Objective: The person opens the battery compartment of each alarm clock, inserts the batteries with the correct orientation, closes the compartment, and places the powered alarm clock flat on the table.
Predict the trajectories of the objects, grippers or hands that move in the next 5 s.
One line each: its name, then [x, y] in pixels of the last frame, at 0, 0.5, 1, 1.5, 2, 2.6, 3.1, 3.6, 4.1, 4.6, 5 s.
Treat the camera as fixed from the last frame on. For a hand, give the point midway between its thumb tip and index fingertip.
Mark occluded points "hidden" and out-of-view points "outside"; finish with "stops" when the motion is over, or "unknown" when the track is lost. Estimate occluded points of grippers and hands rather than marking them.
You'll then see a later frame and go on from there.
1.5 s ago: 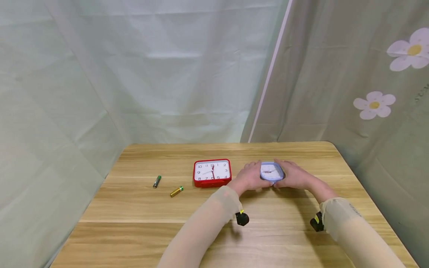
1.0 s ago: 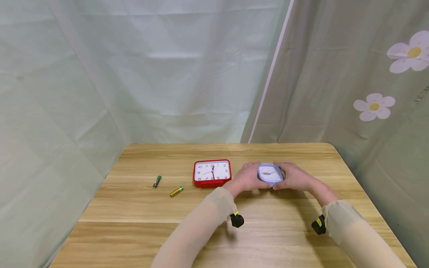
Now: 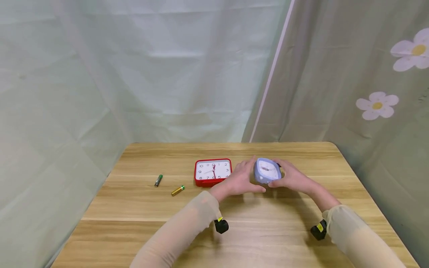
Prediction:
right hand: [263, 172] [262, 171] [259, 170] [259, 171] [259, 170] [262, 170] [263, 167] [254, 169] [254, 169] [255, 170] [261, 164]

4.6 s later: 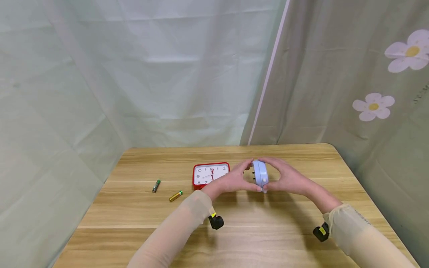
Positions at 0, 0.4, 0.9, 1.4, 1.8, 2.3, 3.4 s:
light blue alarm clock: [261, 174] [264, 169] [266, 167] [266, 167] [266, 167] [265, 167] [261, 173]
right hand: [253, 174] [259, 167] [263, 165] [263, 165] [263, 165] [264, 166] [260, 172]

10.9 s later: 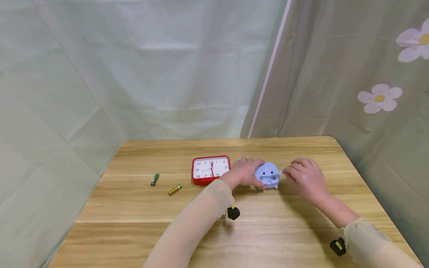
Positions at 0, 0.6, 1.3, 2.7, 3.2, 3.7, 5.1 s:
light blue battery cover: [281, 172] [294, 180] [294, 180] [294, 182] [294, 182] hidden hidden
right hand: [279, 172] [291, 180] [291, 183] [284, 175] [271, 173] [266, 174] [263, 176]

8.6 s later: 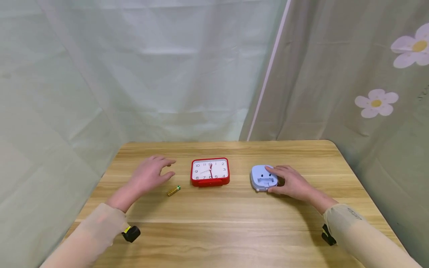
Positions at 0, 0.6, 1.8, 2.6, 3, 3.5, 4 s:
gold and green battery: [174, 191] [177, 188] [178, 188] [177, 187] [176, 187] [174, 180] [187, 179]
left hand: [168, 168] [168, 189] [169, 190] [169, 191] [167, 190] [167, 184] [183, 182]

